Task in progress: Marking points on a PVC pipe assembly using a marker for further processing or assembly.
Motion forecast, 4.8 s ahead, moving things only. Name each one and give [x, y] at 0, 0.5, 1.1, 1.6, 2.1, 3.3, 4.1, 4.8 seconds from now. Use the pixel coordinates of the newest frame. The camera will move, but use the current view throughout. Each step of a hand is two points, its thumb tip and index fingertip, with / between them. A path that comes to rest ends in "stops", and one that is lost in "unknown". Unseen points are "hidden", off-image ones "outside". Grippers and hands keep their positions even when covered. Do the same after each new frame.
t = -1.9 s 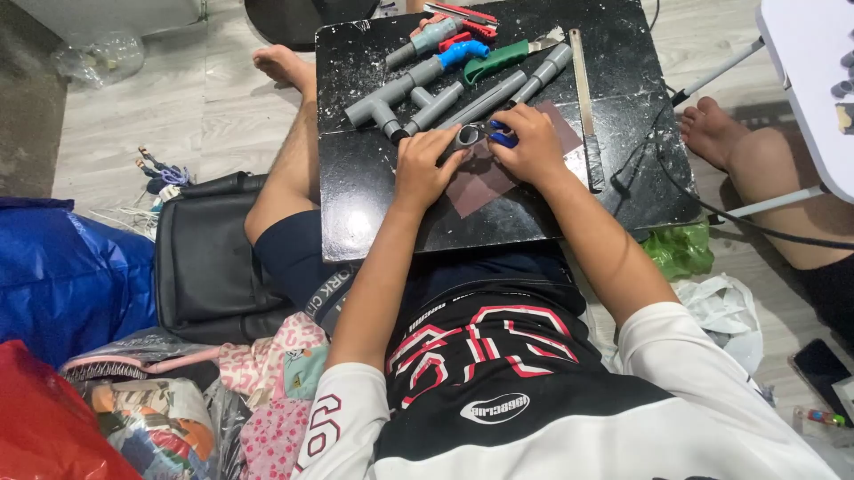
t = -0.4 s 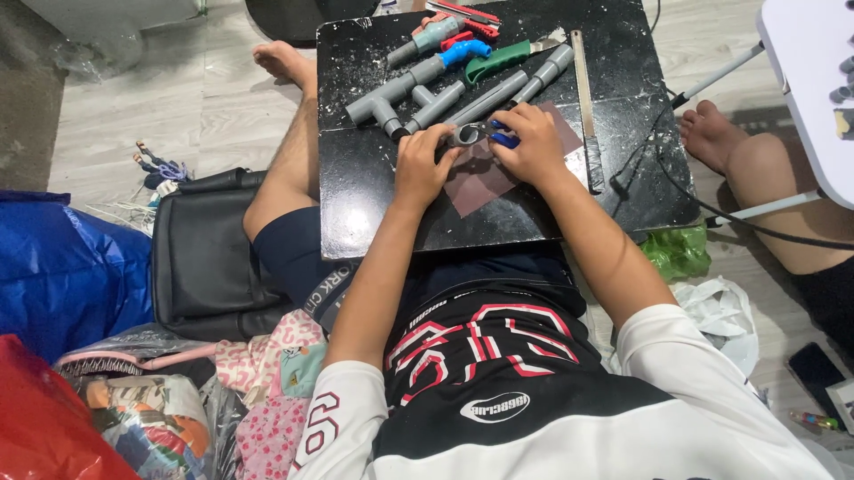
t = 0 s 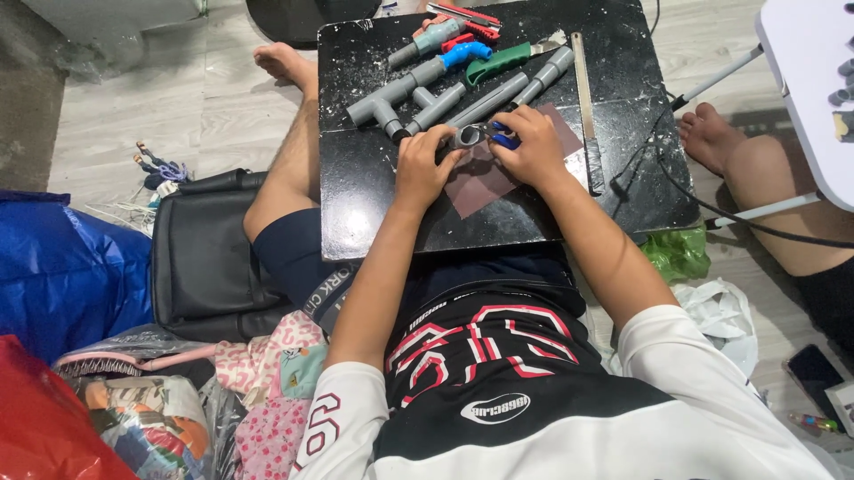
blue-handled cutting pliers: [500, 135] [501, 136] [507, 132] [509, 125] [511, 123] [492, 151] [495, 142] [492, 137]
short grey PVC fitting: [467, 136] [468, 137] [504, 110] [502, 109] [499, 109] [456, 141] stops
left hand: [464, 150]/[453, 132] [465, 153]/[456, 132] [469, 151]/[459, 141] [442, 141]/[439, 131] [439, 151]/[433, 128] [466, 153]/[455, 126] [463, 151]/[446, 131] [462, 152]/[456, 128]
right hand: [490, 144]/[492, 121] [490, 143]/[493, 124] [495, 137]/[498, 123] [502, 136]/[512, 113] [507, 133]/[513, 111] [473, 148]/[485, 137] [477, 142]/[478, 107] [480, 148]/[487, 118]

